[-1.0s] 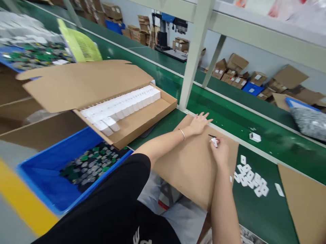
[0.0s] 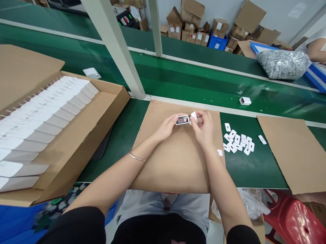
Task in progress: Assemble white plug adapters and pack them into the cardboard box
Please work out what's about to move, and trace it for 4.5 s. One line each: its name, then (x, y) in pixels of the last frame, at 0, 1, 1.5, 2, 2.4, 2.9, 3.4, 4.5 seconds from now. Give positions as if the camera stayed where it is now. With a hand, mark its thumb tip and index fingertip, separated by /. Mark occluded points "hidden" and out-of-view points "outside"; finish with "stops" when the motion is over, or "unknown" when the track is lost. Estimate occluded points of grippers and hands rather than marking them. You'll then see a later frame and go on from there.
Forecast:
white slotted adapter cover: (194, 117) (181, 123) (181, 121) (182, 120) (181, 121) (182, 120) (183, 121) (193, 115)
left hand: (179, 114)/(187, 117) (174, 112)/(177, 123) (175, 115)/(180, 120) (179, 117)/(181, 111) (181, 117)/(177, 123) (180, 116)/(176, 124) (178, 116)/(180, 115) (182, 124)/(186, 117)
right hand: (192, 117)/(194, 115) (178, 126)/(178, 120) (184, 119)/(183, 114) (186, 116)/(184, 121) (185, 117)/(184, 121) (186, 117)/(185, 122) (188, 116)/(185, 122) (195, 115)/(197, 118)

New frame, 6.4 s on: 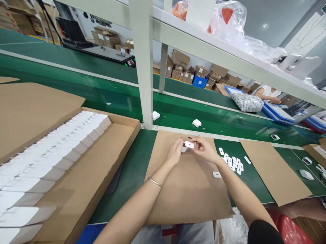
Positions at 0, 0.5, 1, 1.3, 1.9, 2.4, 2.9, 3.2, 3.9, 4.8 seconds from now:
white plug adapter body: (185, 147) (182, 146) (185, 148) (187, 148) (186, 149) (184, 149) (183, 147) (181, 144) (186, 148) (192, 150)
white slotted adapter cover: (190, 144) (184, 144) (186, 146) (187, 147) (185, 149) (183, 148) (181, 146) (182, 144) (185, 146) (189, 151)
white plug adapter body: (156, 116) (156, 116) (156, 116) (156, 116) (156, 116) (156, 116) (156, 116) (195, 124) (183, 138) (183, 138)
left hand: (182, 141)/(184, 147) (179, 140)/(183, 144) (182, 143)/(185, 146) (182, 144)/(185, 145) (182, 146)/(185, 145) (182, 146)/(185, 145) (180, 144)/(183, 144) (179, 141)/(180, 142) (182, 146)/(185, 143) (189, 147)/(185, 152)
right hand: (193, 148)/(189, 143) (185, 147)/(182, 142) (187, 150)/(188, 142) (188, 147)/(186, 145) (190, 144)/(189, 145) (187, 144)/(186, 145) (186, 140)/(187, 139) (192, 126)/(198, 119) (191, 141)/(188, 147) (194, 147)/(194, 154)

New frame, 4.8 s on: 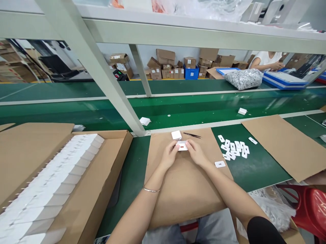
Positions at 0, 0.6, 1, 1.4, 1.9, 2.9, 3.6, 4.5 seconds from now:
white plug adapter body: (182, 146) (180, 147) (181, 147) (182, 141) (171, 138) (51, 226) (58, 222) (58, 222)
white plug adapter body: (78, 128) (78, 128) (78, 128) (78, 128) (78, 128) (78, 128) (78, 128) (157, 121)
left hand: (180, 143)/(180, 148) (178, 143)/(178, 150) (178, 143)/(176, 151) (181, 145)/(180, 140) (178, 141)/(171, 136) (67, 212)/(58, 215) (178, 152)/(174, 145) (156, 125)/(151, 119)
right hand: (185, 142)/(188, 149) (182, 144)/(188, 151) (181, 144)/(185, 151) (181, 147)/(184, 139) (179, 150)/(180, 134) (209, 133)/(213, 127) (218, 134)/(215, 128) (204, 140)/(206, 135)

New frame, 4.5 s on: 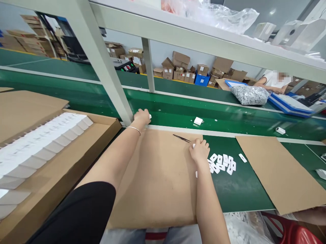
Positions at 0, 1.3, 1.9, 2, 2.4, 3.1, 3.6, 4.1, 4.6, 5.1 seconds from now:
white plug adapter body: (150, 117) (160, 151) (156, 146) (156, 146) (156, 146) (156, 147) (161, 146) stops
white slotted adapter cover: (194, 145) (188, 136) (160, 146) (159, 146) (157, 145) (157, 147) (164, 147) stops
left hand: (149, 120)/(145, 113) (168, 153)/(163, 145) (159, 153)/(161, 141) (158, 151)/(162, 140) (152, 143)/(161, 140) (153, 145)/(161, 140) (160, 145)/(168, 141) (158, 144)/(166, 142) (160, 145)/(166, 143) (158, 145)/(164, 144)
right hand: (192, 146)/(196, 142) (187, 138)/(187, 134) (159, 149)/(156, 146) (159, 149)/(156, 147) (158, 150)/(155, 146) (160, 144)/(159, 147) (166, 143)/(165, 143) (165, 143)/(165, 143) (165, 144)/(164, 144) (168, 143)/(162, 142)

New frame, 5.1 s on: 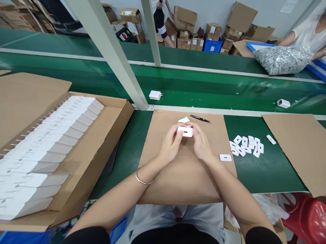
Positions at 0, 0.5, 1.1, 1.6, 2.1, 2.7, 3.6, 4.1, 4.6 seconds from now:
white plug adapter body: (185, 132) (181, 129) (182, 129) (189, 131) (194, 134) (195, 134) (184, 129) (183, 133) (182, 133)
white slotted adapter cover: (185, 131) (182, 128) (184, 128) (203, 120) outside hidden hidden hidden hidden
white slotted adapter cover: hidden hidden hidden hidden hidden (233, 146) (188, 130) (184, 132) (182, 132)
left hand: (182, 129)/(186, 128) (177, 126)/(183, 126) (177, 125)/(184, 126) (193, 134)/(193, 129) (197, 138)/(196, 134) (197, 139)/(195, 133) (179, 130)/(186, 126) stops
right hand: (193, 127)/(184, 126) (184, 132)/(180, 124) (185, 131)/(180, 124) (205, 120)/(203, 116) outside (235, 164)/(227, 155) (186, 133)/(186, 126) (188, 133)/(185, 127) (190, 131)/(182, 129)

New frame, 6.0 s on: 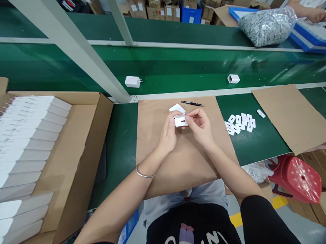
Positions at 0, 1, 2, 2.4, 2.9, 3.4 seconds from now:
left hand: (171, 118)/(182, 117) (178, 119)/(184, 118) (177, 121)/(184, 118) (175, 117)/(184, 120) (177, 117)/(184, 120) (179, 119)/(185, 118)
right hand: (185, 116)/(188, 118) (183, 116)/(181, 118) (185, 115)/(183, 120) stops

